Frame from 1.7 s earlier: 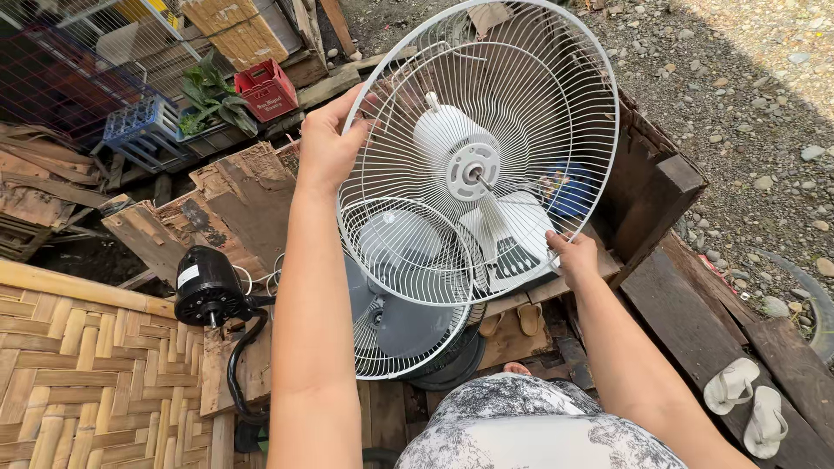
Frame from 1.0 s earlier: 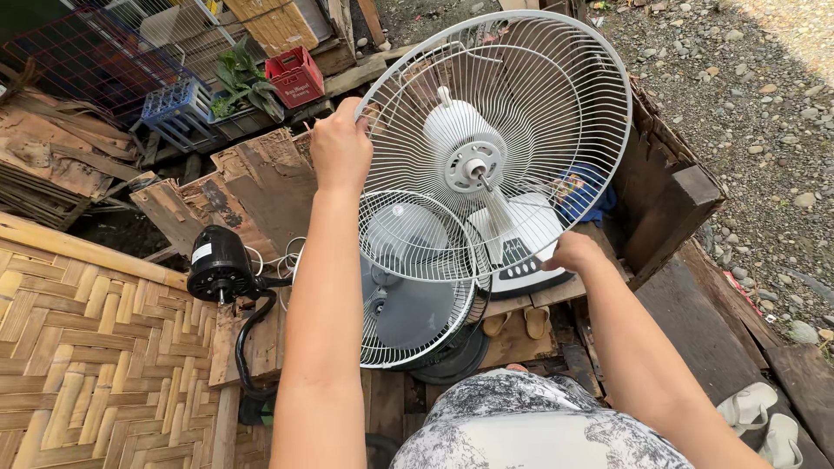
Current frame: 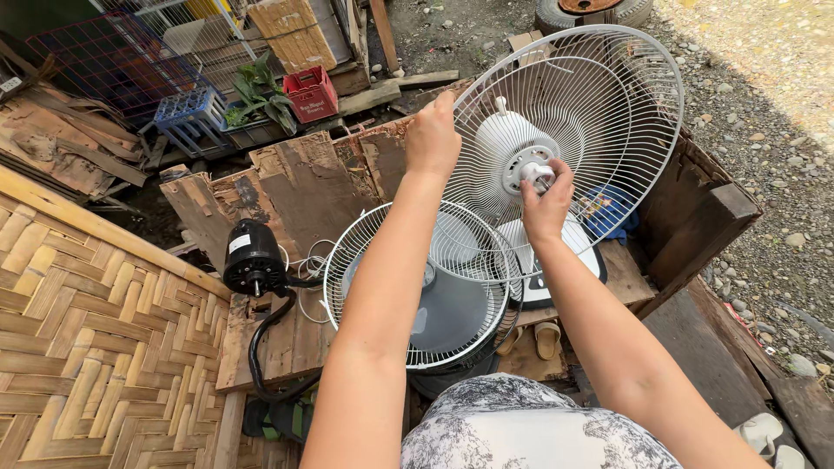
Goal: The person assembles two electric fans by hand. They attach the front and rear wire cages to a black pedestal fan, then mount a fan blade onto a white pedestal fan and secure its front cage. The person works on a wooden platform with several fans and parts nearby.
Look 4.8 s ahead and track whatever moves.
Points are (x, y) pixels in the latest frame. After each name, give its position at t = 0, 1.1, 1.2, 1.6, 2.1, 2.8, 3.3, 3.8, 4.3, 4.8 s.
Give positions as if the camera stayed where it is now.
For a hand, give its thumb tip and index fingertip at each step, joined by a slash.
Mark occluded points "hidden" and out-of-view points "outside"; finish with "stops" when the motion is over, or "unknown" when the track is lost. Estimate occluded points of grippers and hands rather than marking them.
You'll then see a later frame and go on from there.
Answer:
white wire rear fan cage: (550, 154) (535, 155) stops
right hand: (523, 183)/(554, 159) (519, 183)/(543, 165) (518, 184)/(543, 165) (515, 185)/(539, 163) (515, 186)/(536, 163) (519, 175)/(545, 173) (516, 173)/(545, 177) (517, 187)/(532, 162) (518, 186)/(533, 163) (516, 179)/(539, 173)

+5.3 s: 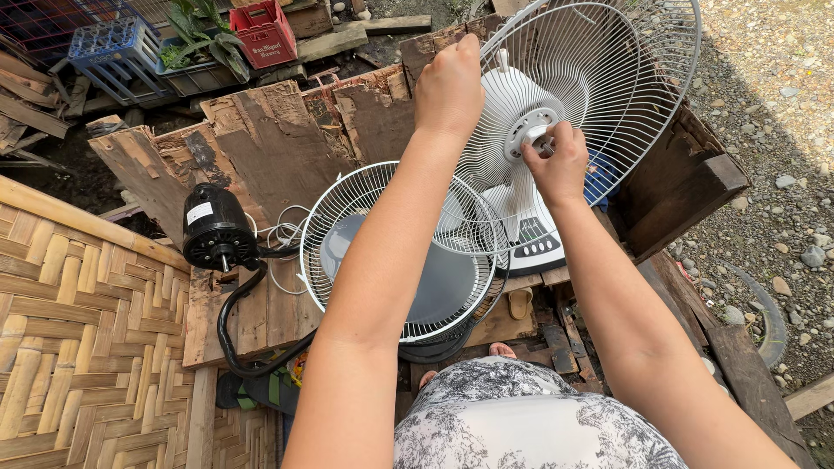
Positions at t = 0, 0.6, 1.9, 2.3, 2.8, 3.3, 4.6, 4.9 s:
right hand: (525, 147)/(549, 136) (524, 145)/(551, 133) (532, 128)/(544, 142) (548, 116)/(555, 133) (556, 115)/(568, 120) (566, 126)/(553, 139) (558, 123)/(538, 153) (542, 129)/(541, 157)

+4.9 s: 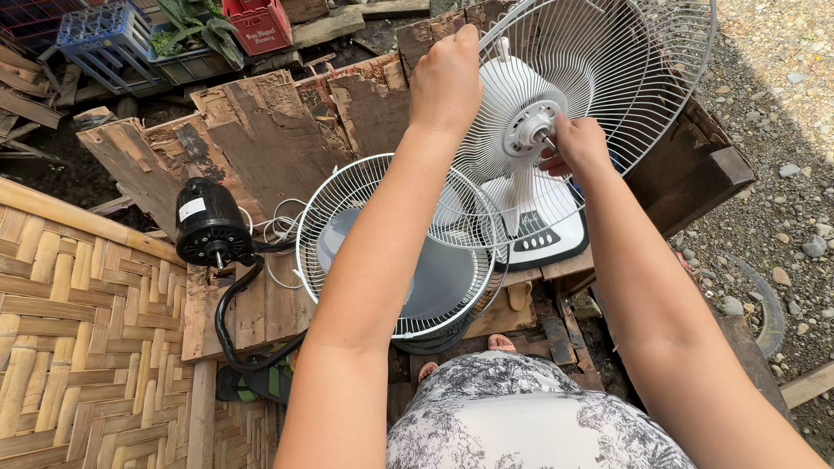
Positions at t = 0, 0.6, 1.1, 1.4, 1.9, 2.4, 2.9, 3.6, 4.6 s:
white wire rear fan cage: (564, 104) (564, 104) (565, 103) (569, 102) (569, 102) (566, 107) (560, 110) (569, 107) (584, 109)
white plastic lock nut: (540, 130) (539, 129) (539, 125) (538, 125) (535, 130) (538, 131) (535, 132) (548, 124) (572, 120)
left hand: (461, 58)/(466, 54) (464, 56)/(470, 49) (468, 55)/(470, 53) (469, 55)/(472, 53) (469, 60)/(472, 52) (470, 55)/(476, 52) (462, 65)/(468, 55) (475, 63)/(482, 51) (467, 117)/(479, 80)
right hand: (547, 122)/(545, 151) (521, 130)/(557, 132) (530, 118)/(558, 136) (525, 127)/(556, 141) (550, 108)/(540, 138) (546, 111)/(546, 150) (554, 120)/(535, 152) (538, 137)/(569, 128) (607, 142)/(592, 160)

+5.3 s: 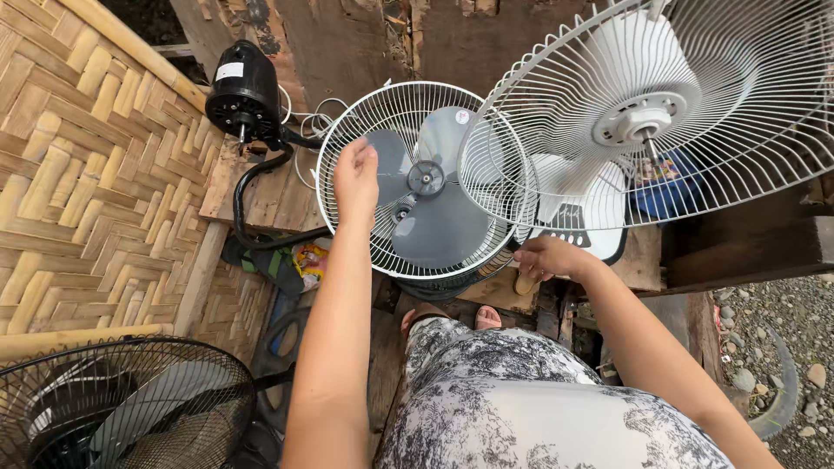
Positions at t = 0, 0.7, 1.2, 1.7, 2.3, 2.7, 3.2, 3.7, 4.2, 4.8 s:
gray three-blade fan propeller: (426, 180) (429, 175) (426, 149) (379, 208) (382, 294) (429, 308) (511, 303) (452, 287) (450, 287) (469, 288)
left hand: (374, 150)/(366, 136) (374, 214)/(379, 210) (347, 203)/(356, 195) (251, 216)/(237, 204) (384, 274)/(381, 231) (440, 276)/(431, 267) (512, 272)/(505, 262) (452, 255)/(445, 247) (452, 256)/(446, 246) (467, 257)/(461, 248)
right hand: (516, 254)/(518, 257) (474, 228)/(488, 215) (483, 218)/(480, 212) (473, 208)/(467, 200) (449, 246)/(443, 240) (488, 251)/(494, 235) (614, 254)/(630, 237) (627, 152)/(620, 159) (623, 163)/(634, 158) (620, 202)/(634, 192)

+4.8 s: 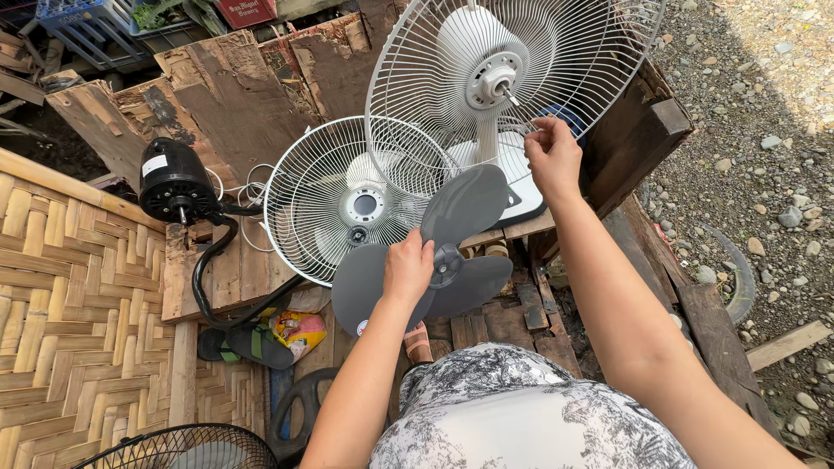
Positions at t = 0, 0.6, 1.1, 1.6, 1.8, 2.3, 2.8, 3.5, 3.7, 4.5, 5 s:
gray three-blade fan propeller: (443, 264) (514, 209) (533, 200) (535, 159) (522, 143) (518, 138) (542, 152) (536, 142) (539, 137) (541, 125) (544, 123)
left hand: (430, 242)/(423, 238) (496, 176)/(490, 178) (547, 200)/(544, 174) (427, 229)/(430, 226) (421, 171)/(428, 162) (489, 130)/(489, 93) (504, 104)/(515, 113) (509, 108)/(519, 116) (503, 113)/(516, 118) (505, 151)/(520, 126) (516, 160)/(531, 119)
right hand: (528, 144)/(535, 132) (518, 222)/(534, 188) (522, 211)/(530, 194) (535, 169)/(541, 158) (523, 155)/(526, 148) (521, 147)/(524, 142) (547, 164)/(551, 146) (544, 151)/(551, 132) (538, 149)/(547, 122) (556, 119)/(546, 116) (527, 121)/(529, 111)

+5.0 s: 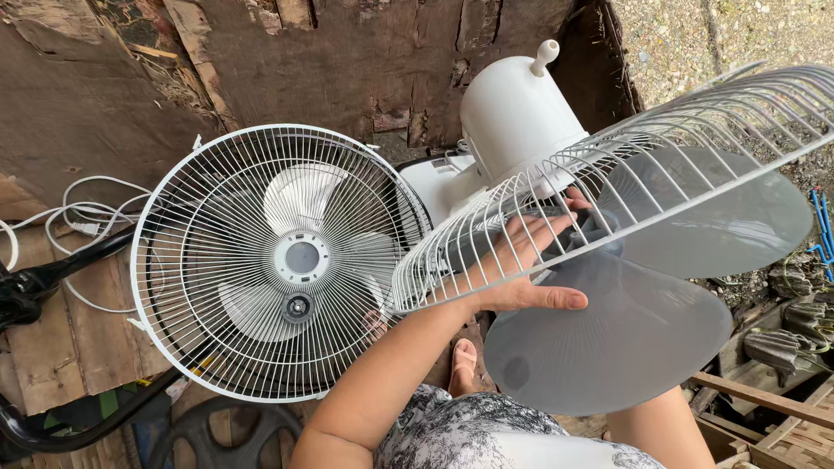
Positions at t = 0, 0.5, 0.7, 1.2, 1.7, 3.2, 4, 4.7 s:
white wire rear fan cage: (612, 176) (612, 176) (612, 176) (612, 176) (612, 176) (664, 164) (676, 196) (676, 196)
gray three-blade fan propeller: (597, 241) (594, 234) (590, 232) (548, 207) (544, 197) (557, 185) (586, 217) (593, 197)
left hand: (576, 312)/(569, 221) (574, 300)/(570, 218) (551, 257)/(566, 212) (448, 164)/(481, 133) (406, 295)/(400, 267) (806, 1)/outside (541, 305)/(536, 256) (488, 331)/(484, 293)
right hand: (569, 226)/(557, 197) (568, 236)/(564, 202) (568, 246)/(575, 207) (560, 223)/(564, 203) (559, 209)/(563, 186) (556, 228)/(600, 176) (555, 264)/(649, 217) (496, 307)/(549, 243)

